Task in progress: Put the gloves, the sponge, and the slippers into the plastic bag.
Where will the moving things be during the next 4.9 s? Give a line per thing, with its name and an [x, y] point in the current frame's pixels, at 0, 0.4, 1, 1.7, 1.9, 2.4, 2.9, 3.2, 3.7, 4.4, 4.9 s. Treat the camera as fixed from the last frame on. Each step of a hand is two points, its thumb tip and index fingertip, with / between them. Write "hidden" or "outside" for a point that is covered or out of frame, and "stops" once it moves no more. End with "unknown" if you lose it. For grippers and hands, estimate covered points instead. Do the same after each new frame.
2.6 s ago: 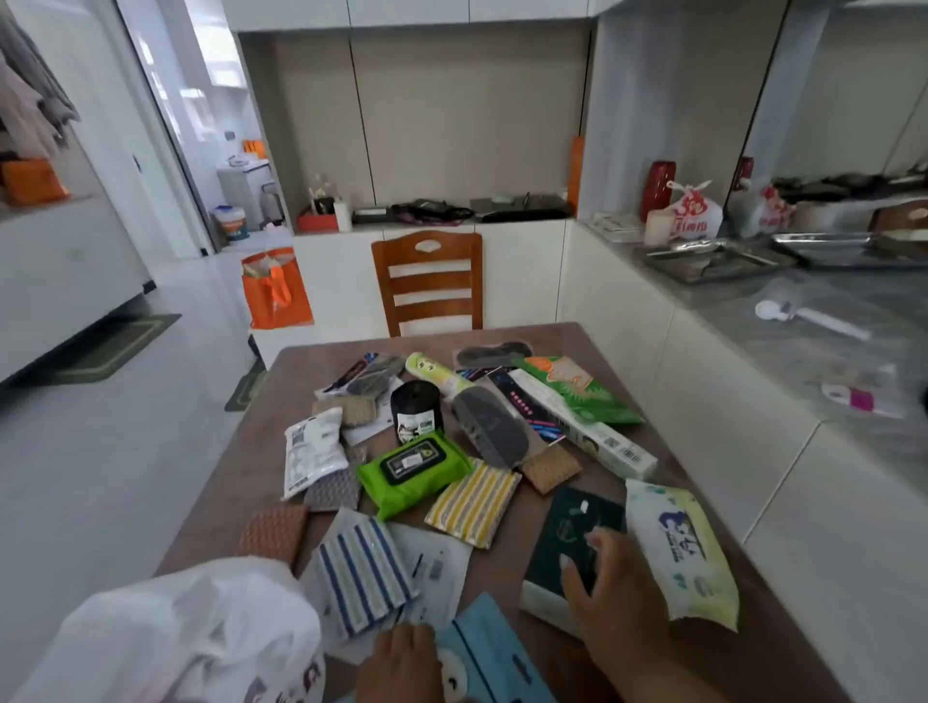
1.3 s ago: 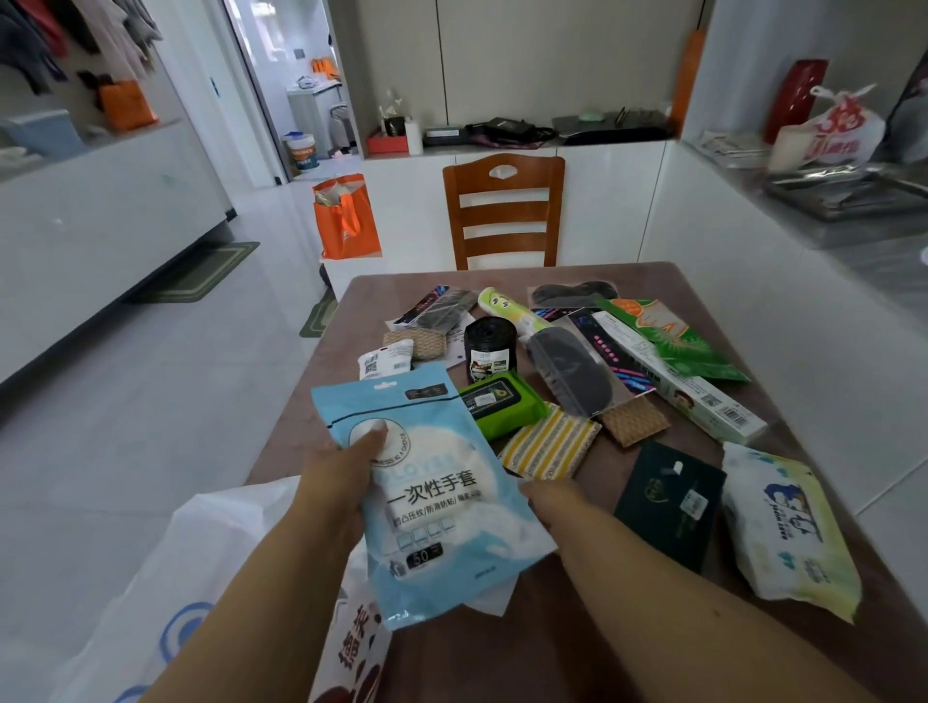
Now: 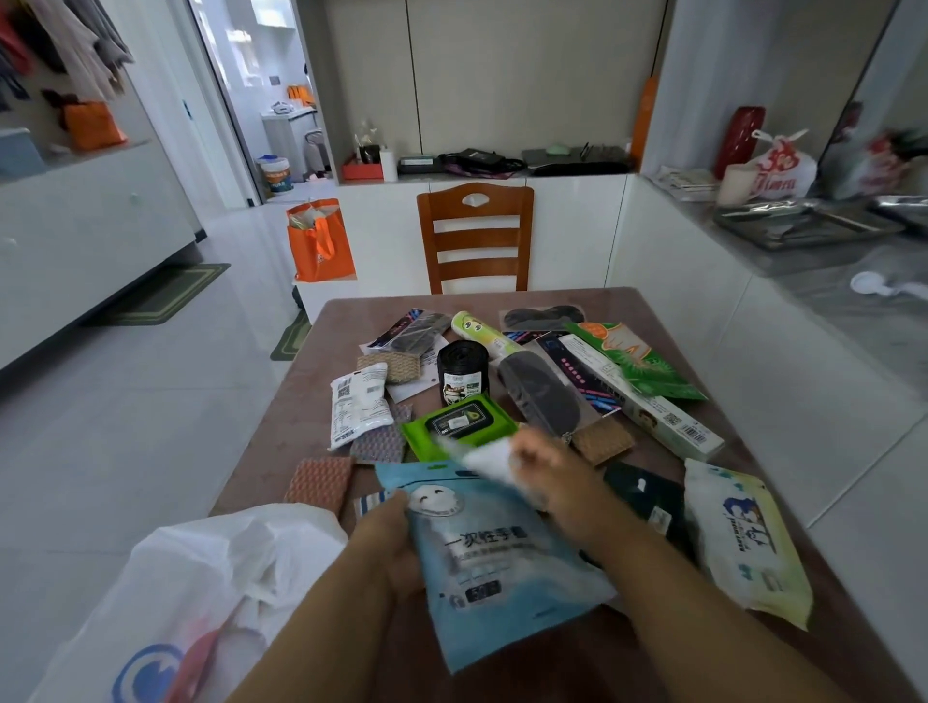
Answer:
light blue disposable glove pack: [490, 558] [492, 585] [447, 559] [515, 529] [520, 515] [507, 518] [533, 521] [553, 485] [560, 466] [536, 507] [524, 533]
white pouch with dark green contents: [486, 458] [492, 537] [453, 530] [506, 531] [500, 525] [494, 528] [502, 545] [517, 532] [524, 532] [510, 538] hidden
yellow striped sponge: [527, 458] [527, 458] [526, 460] [500, 468] [492, 459] [484, 465] hidden hidden hidden hidden hidden
packaged dark eye mask: [548, 388] [548, 388] [548, 388] [548, 388] [528, 379] [562, 343] [501, 456] [519, 436] [524, 436] [496, 450] [456, 420]
green disposable glove pack: [635, 359] [635, 359] [635, 359] [635, 359] [635, 359] [635, 359] [635, 359] [635, 359] [620, 346] [570, 420] [527, 484]
left hand: [402, 486]/[444, 494] [448, 520]/[458, 511] [415, 499]/[423, 483] [485, 463]/[484, 461] [475, 460]/[479, 461] [465, 461]/[468, 463] [462, 429]/[488, 454] [507, 434]/[508, 438] [515, 429]/[513, 433] [492, 421]/[501, 459] [508, 466]/[519, 473]
right hand: [509, 460]/[505, 476] [512, 454]/[504, 472] [528, 465]/[534, 471] [525, 411]/[531, 428] [560, 388]/[567, 416] [587, 360]/[584, 348] [538, 468]/[534, 451] [601, 374]/[598, 394] [638, 379]/[650, 381] [527, 433]/[506, 425] [514, 392]/[518, 419]

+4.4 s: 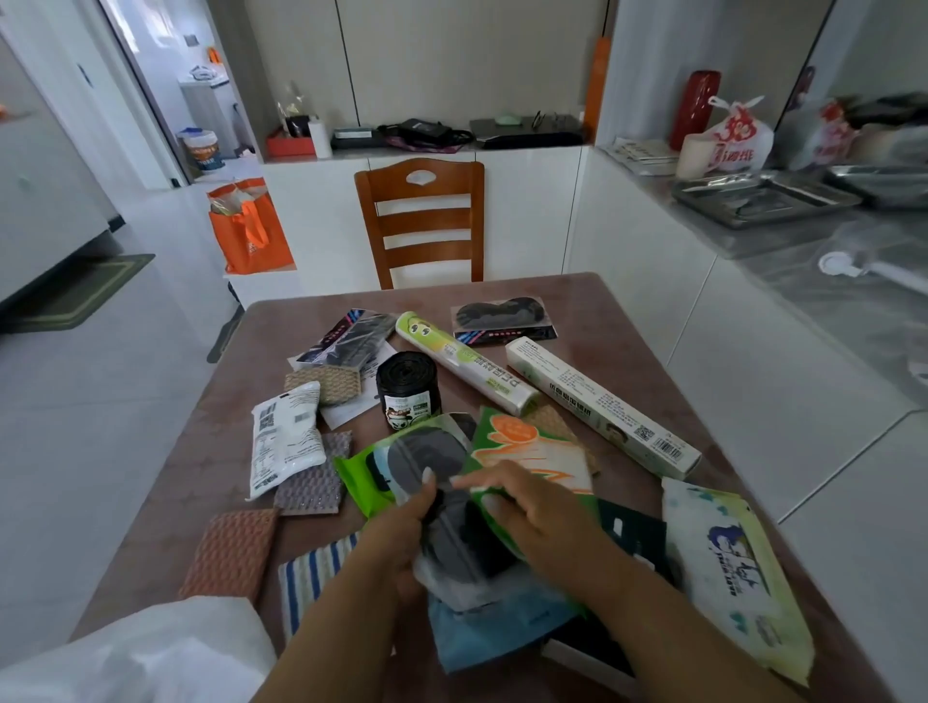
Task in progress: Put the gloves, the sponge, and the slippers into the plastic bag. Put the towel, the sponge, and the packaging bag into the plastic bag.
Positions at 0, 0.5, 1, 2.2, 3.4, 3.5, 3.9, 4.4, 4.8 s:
white plastic shopping bag: [152, 659] [152, 659] [152, 659] outside outside outside outside [391, 652] [391, 652]
light blue disposable glove pack: [493, 626] [475, 695] hidden hidden outside outside outside hidden hidden
white pouch with dark green contents: [471, 591] hidden hidden outside hidden hidden hidden hidden hidden
packaged dark eye mask: [447, 500] [391, 474] [308, 500] outside outside outside hidden hidden hidden
green disposable glove pack: [534, 467] [486, 546] [456, 575] [507, 571] [343, 636] [337, 649] [352, 691] stops
reddish pink sponge: [229, 554] [229, 554] [229, 554] [229, 554] [229, 554] [229, 554] [229, 554] [240, 556] [252, 523]
blue striped sponge: [315, 580] [315, 580] [315, 580] [315, 580] [315, 580] [315, 580] [355, 562] [407, 538] [450, 519]
left hand: [440, 467]/[456, 499] [461, 528]/[476, 527] [388, 535]/[413, 562] [240, 629]/[290, 630] outside outside [77, 609]/[189, 645] [243, 538]/[217, 547] [252, 504]/[224, 528]
right hand: [481, 492]/[454, 482] [460, 451]/[468, 474] [443, 551]/[420, 546] outside/[447, 606] outside outside [327, 596]/[320, 614] [395, 532]/[421, 527] [446, 491]/[468, 501]

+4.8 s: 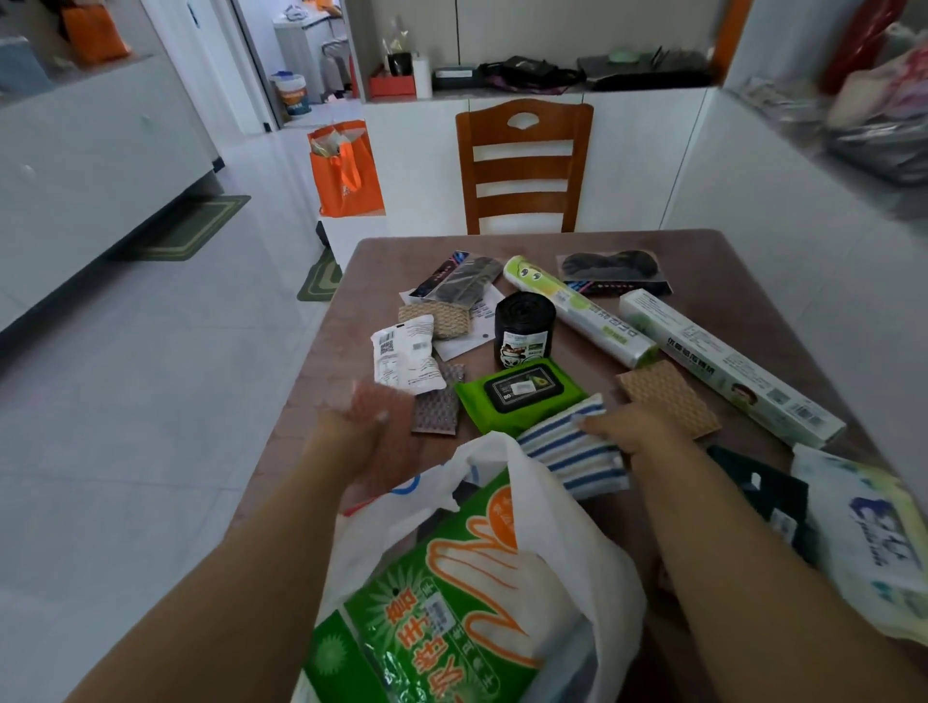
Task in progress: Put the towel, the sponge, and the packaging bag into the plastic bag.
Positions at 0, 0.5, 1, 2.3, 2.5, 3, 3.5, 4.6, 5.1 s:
white plastic shopping bag: [500, 580] [500, 580] [500, 580] [500, 580] [500, 580] [472, 654] [436, 630] [473, 489] hidden
reddish pink sponge: [383, 432] [524, 351] [489, 358] [512, 339] [476, 376] [421, 518] hidden hidden hidden
blue striped sponge: [574, 449] [576, 408] [565, 367] [538, 369] [516, 376] outside outside hidden hidden
tan woven sponge: [670, 397] [670, 397] [646, 405] [568, 355] [544, 344] [518, 481] [401, 532] [418, 518] hidden
silver gray sponge: [438, 406] [438, 406] [438, 406] [450, 401] [437, 370] hidden hidden hidden hidden
left hand: [393, 412]/[363, 431] [545, 365]/[541, 383] [520, 365]/[521, 385] [437, 397]/[437, 407] [423, 377]/[425, 383] [374, 591]/[353, 542] [305, 468]/[260, 538] [425, 318]/[408, 328] [414, 288]/[405, 300]
right hand: [570, 424]/[589, 437] [564, 338]/[573, 351] [633, 391]/[682, 384] [545, 341]/[547, 347] [534, 329]/[528, 331] [495, 492]/[487, 488] [405, 509]/[438, 537] [511, 317]/[519, 333] [441, 273]/[463, 281]

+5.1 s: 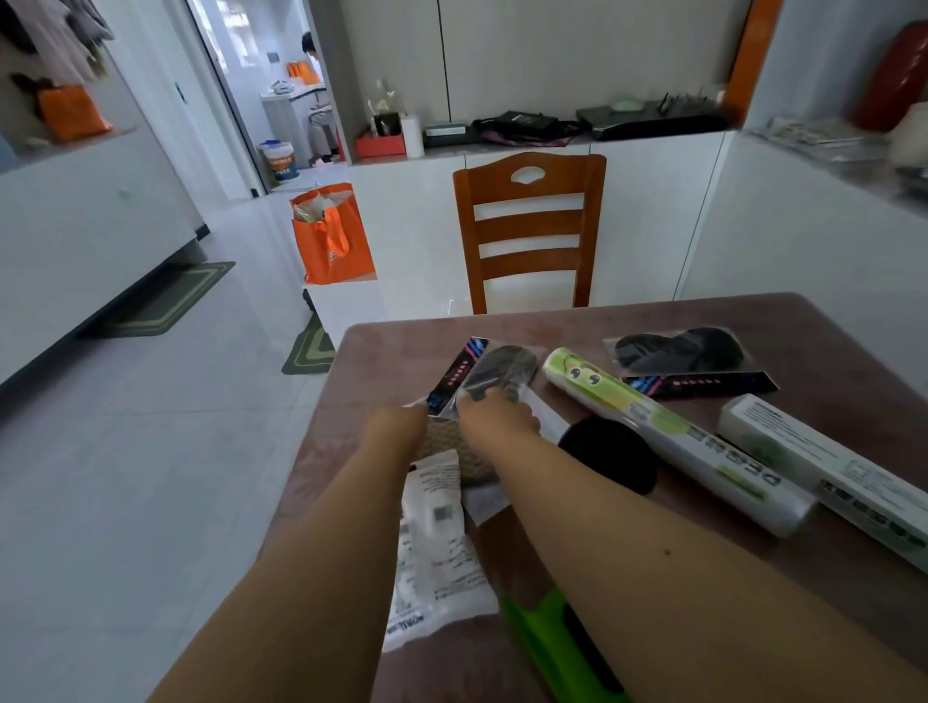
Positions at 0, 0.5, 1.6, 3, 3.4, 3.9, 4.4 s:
packaged dark eye mask: [486, 374] [460, 382] [382, 411] [458, 457] [586, 440] [600, 431] [613, 422]
beige woven sponge: [451, 445] [451, 445] [406, 412] [429, 446] hidden hidden hidden
flat white printed pouch: [529, 428] [529, 428] [529, 428] [474, 356] [551, 377] [589, 368] [581, 372]
packaged dark eye mask: [686, 359] [686, 359] [686, 359] [686, 359] [686, 359] [672, 358] [686, 294]
left hand: [424, 405]/[411, 418] [405, 383]/[408, 402] [377, 402]/[408, 412] [388, 394]/[458, 400] [524, 379]/[536, 371] [560, 365]/[569, 360] [555, 371]/[560, 372]
right hand: [465, 388]/[492, 391] [473, 392]/[480, 385] [441, 402]/[455, 402] [552, 332]/[561, 330] [637, 323]/[631, 341] [669, 365]/[752, 348] [706, 295]/[713, 293]

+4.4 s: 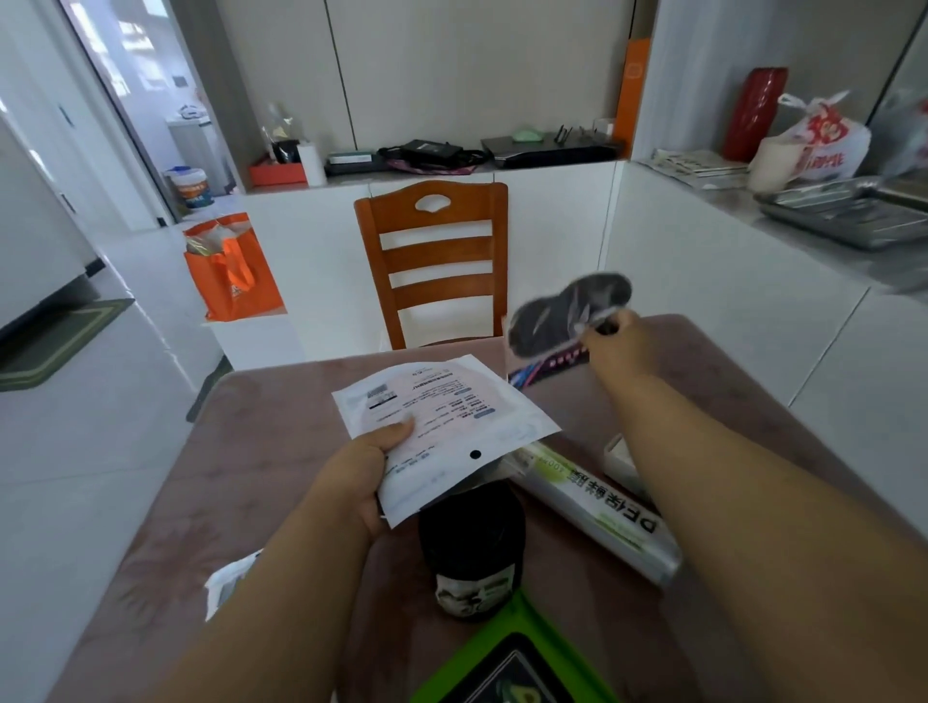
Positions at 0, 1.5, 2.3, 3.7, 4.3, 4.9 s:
flat white printed pouch: [439, 428] outside hidden outside hidden hidden
packaged dark eye mask: [566, 326] [430, 522] outside outside outside outside
left hand: [422, 423]/[430, 422] [379, 660]/[420, 632] unknown
right hand: [582, 327]/[590, 324] [490, 610]/[468, 669] unknown

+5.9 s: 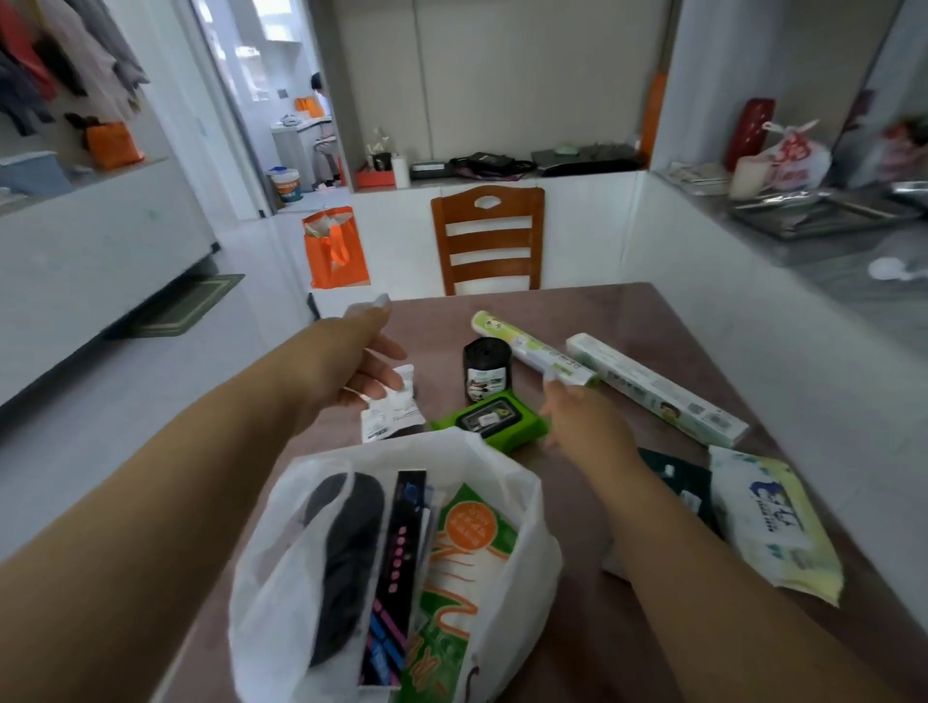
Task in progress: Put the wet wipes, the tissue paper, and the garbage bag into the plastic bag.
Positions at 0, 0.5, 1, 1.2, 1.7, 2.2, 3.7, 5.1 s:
white plastic shopping bag: [394, 573] [394, 573] [394, 573] [394, 573] [394, 573] [394, 573] [410, 645] [401, 567]
bright green wet wipes pack: [492, 422] [492, 422] [504, 428] [516, 415] [524, 404] [455, 353] [402, 541] [558, 545]
small white printed packet: [392, 409] [392, 409] [392, 409] [389, 390] [395, 404] [446, 426] [378, 634] hidden
left hand: [385, 295]/[407, 359] [468, 350]/[452, 379] [471, 403]/[469, 431] [404, 391]/[382, 404] [400, 399]/[393, 405] [425, 302]/[455, 339] [422, 535]/[422, 526] [628, 382]/[643, 378]
right hand: [556, 391]/[553, 392] [538, 386]/[543, 418] [489, 410]/[488, 424] [509, 393]/[507, 402] [517, 383]/[514, 391] [462, 317]/[440, 336] [501, 397]/[490, 445] [637, 349]/[613, 405]

